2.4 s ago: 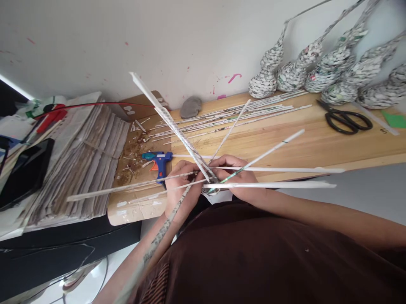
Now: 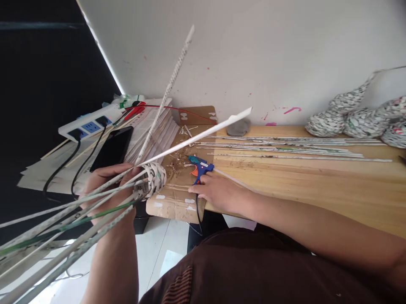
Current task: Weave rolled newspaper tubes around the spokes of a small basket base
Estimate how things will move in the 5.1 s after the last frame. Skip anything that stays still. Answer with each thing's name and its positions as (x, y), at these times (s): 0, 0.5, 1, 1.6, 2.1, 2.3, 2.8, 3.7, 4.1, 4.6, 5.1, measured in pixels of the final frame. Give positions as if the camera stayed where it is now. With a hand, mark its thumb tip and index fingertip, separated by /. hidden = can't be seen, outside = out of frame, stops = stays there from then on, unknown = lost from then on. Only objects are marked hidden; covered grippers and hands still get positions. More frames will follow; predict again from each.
small woven newspaper basket with long spokes: (153, 178) (165, 178) (168, 180) (169, 179) (193, 179) (196, 176) (193, 173) (187, 175) (219, 168) (261, 154) (253, 156)
blue hot glue gun: (202, 168) (198, 168) (194, 168) (195, 168) (198, 161) (199, 160) (209, 164) (198, 153) stops
left hand: (145, 167)/(141, 165) (152, 168)/(147, 167) (153, 170)/(149, 171) (156, 168)/(150, 169) (182, 166)/(178, 168) (182, 164)/(178, 164) (179, 160)/(174, 161) (173, 161)/(168, 163) (211, 154)/(209, 154) (266, 139)/(261, 140) (252, 143)/(249, 144)
right hand: (200, 194)/(189, 191) (192, 216)/(184, 193) (183, 216)/(176, 191) (208, 188)/(200, 191) (208, 189)/(205, 192) (211, 188)/(203, 190) (225, 184)/(218, 185) (205, 169)/(200, 168) (221, 175)/(215, 175) (257, 149)/(251, 149) (256, 152)/(248, 151)

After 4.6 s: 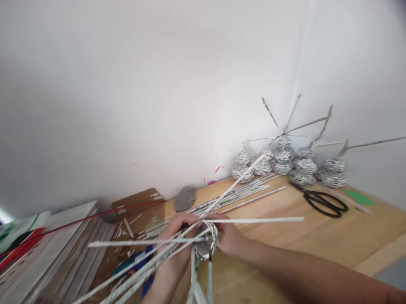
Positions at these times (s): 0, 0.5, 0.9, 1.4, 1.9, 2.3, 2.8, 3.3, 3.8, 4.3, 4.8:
small woven newspaper basket with long spokes: (205, 239) (201, 240) (199, 240) (191, 233) (201, 237) (202, 237) (204, 240) (200, 238) (202, 244) (203, 241) (203, 237)
left hand: (199, 224)/(197, 224) (193, 227)/(192, 227) (193, 223)/(191, 226) (186, 217)/(184, 219) (195, 226)/(194, 224) (197, 227)/(195, 227) (201, 228)/(200, 228) (194, 225)/(194, 223) (195, 228)/(195, 229) stops
right hand: (200, 231)/(197, 231) (204, 230)/(197, 233) (204, 221)/(197, 223) (202, 224)/(197, 220) (202, 219)/(199, 220) (203, 220)/(201, 222) (201, 225)/(203, 221) (199, 228)/(199, 227) (201, 237)/(196, 237) (203, 223)/(207, 223) (204, 221)/(206, 220)

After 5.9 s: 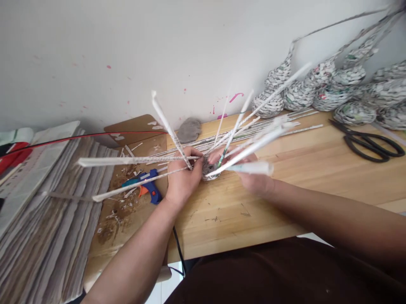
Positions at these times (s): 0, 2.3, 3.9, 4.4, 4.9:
left hand: (200, 159)/(203, 159) (209, 159)/(205, 153) (206, 160)/(209, 159) (203, 160)/(206, 159) (208, 161)/(209, 154)

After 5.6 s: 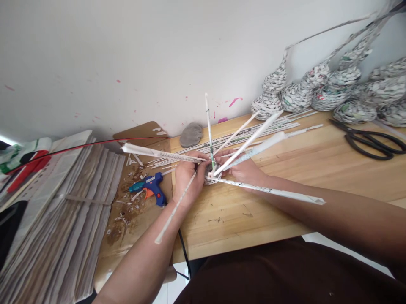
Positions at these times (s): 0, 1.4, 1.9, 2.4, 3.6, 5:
right hand: (213, 161)/(214, 163) (211, 161)/(215, 166) (214, 165)/(209, 163) (216, 154)/(221, 153) (211, 162)/(213, 164) (214, 162)/(216, 163)

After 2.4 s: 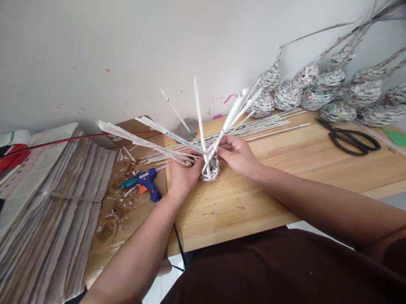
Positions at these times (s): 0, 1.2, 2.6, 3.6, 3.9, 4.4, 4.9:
right hand: (211, 148)/(215, 147) (206, 155)/(208, 158) (209, 156)/(210, 157) (210, 151)/(210, 155) (210, 155)/(207, 154) (212, 154)/(214, 150) (224, 128)/(224, 132)

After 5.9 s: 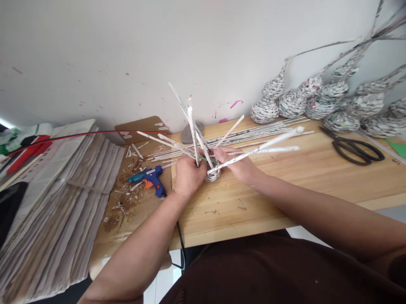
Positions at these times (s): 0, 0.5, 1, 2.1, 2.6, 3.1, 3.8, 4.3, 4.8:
left hand: (204, 159)/(211, 155) (203, 159)/(210, 154) (194, 144)/(196, 134) (205, 158)/(203, 157) (203, 165)/(208, 163) (207, 163)/(208, 162) (207, 160)/(207, 158) (207, 157)/(203, 156) (207, 159)/(203, 158)
right hand: (211, 153)/(211, 166) (214, 157)/(214, 159) (215, 156)/(214, 158) (216, 158)/(214, 158) (215, 161)/(212, 162) (213, 163)/(212, 164) (211, 159)/(213, 160) (212, 157)/(215, 158) (212, 156)/(216, 158)

